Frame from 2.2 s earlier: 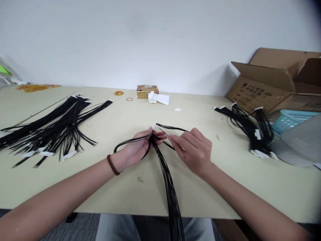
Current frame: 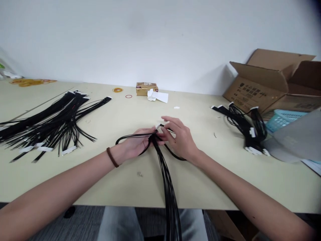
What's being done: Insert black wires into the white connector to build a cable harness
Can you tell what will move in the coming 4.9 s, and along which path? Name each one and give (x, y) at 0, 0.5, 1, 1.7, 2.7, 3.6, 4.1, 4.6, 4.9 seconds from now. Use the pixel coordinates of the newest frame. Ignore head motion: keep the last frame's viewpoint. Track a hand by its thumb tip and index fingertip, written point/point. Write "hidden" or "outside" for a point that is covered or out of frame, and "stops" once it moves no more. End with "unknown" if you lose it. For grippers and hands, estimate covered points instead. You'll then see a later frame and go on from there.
left hand: (158, 130)/(164, 131) (157, 129)/(158, 131) (155, 128)/(157, 129) (152, 125)/(155, 130) (154, 125)/(158, 129) (157, 125)/(159, 131) (161, 128)/(161, 134) (160, 127)/(162, 133) (152, 123)/(155, 127)
right hand: (166, 130)/(161, 129) (160, 140)/(157, 142) (161, 138)/(155, 137) (203, 110)/(198, 106) (169, 133)/(168, 138) (171, 132)/(170, 140) (167, 133)/(164, 138) (167, 131)/(165, 133) (163, 142)/(157, 138)

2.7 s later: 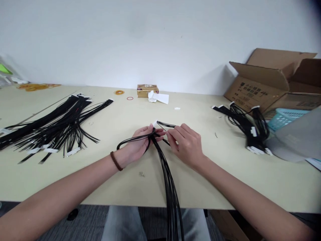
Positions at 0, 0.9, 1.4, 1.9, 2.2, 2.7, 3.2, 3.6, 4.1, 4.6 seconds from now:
left hand: (155, 125)/(159, 130) (158, 126)/(160, 131) (162, 128)/(162, 134) (161, 128)/(163, 134) (153, 124)/(157, 128) (154, 124)/(158, 129) (155, 128)/(157, 130) (155, 127)/(158, 130) (155, 127)/(159, 130) (154, 125)/(158, 129)
right hand: (170, 134)/(169, 138) (172, 132)/(171, 140) (168, 133)/(165, 138) (168, 132)/(166, 133) (164, 142)/(158, 138) (172, 136)/(160, 135) (163, 141)/(158, 140) (162, 138)/(158, 139) (164, 139)/(158, 138) (182, 130)/(174, 127)

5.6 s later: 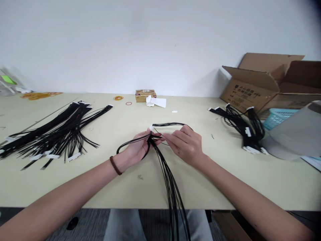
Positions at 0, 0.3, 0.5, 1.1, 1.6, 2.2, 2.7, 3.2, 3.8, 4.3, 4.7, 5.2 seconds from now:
left hand: (151, 129)/(157, 133) (152, 130)/(158, 134) (153, 130)/(159, 134) (155, 129)/(159, 134) (158, 130)/(161, 136) (160, 131)/(161, 138) (156, 132)/(161, 136) (156, 132)/(156, 135) (153, 130)/(158, 135) stops
right hand: (166, 136)/(164, 137) (166, 136)/(165, 137) (168, 136)/(167, 137) (171, 133)/(170, 136) (167, 135)/(168, 139) (165, 136)/(164, 140) (164, 137)/(162, 136) (160, 143)/(156, 146) (173, 128)/(167, 129) unknown

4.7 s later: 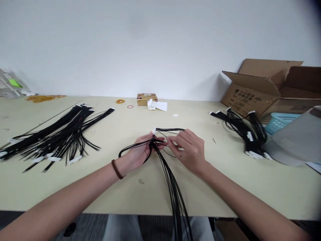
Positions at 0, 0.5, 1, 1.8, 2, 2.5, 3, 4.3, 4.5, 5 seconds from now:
black wire harness with white connector: (153, 143) (152, 143) (153, 144) (157, 149) (158, 148) (158, 148) (154, 143) stops
left hand: (154, 133)/(160, 138) (154, 133)/(160, 138) (155, 133)/(160, 137) (162, 135)/(163, 142) (163, 136)/(163, 142) (164, 137)/(164, 143) (156, 133)/(158, 138) stops
right hand: (169, 139)/(170, 142) (169, 140)/(170, 144) (171, 138)/(171, 145) (168, 141)/(168, 144) (168, 141)/(166, 145) (168, 141)/(166, 145) (164, 147)/(159, 148) (177, 133)/(171, 133) (209, 113)/(203, 119) (173, 136)/(172, 139)

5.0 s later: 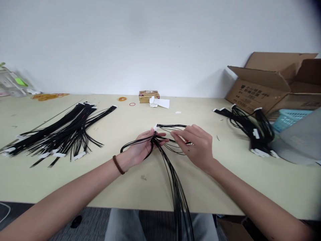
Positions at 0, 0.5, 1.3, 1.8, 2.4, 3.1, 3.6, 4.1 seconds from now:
black wire harness with white connector: (154, 140) (155, 142) (156, 141) (157, 141) (159, 144) (159, 144) (160, 145) (156, 142)
left hand: (156, 130)/(161, 133) (158, 130)/(163, 135) (159, 130)/(166, 135) (160, 131)/(165, 137) (163, 133)/(168, 138) (164, 133)/(168, 140) (164, 133)/(167, 140) (160, 132)/(161, 136)
right hand: (176, 133)/(174, 136) (173, 136)/(172, 138) (174, 136)/(173, 141) (173, 137)/(172, 141) (172, 137)/(170, 141) (172, 137)/(170, 141) (171, 138)/(170, 141) (166, 146)/(160, 148)

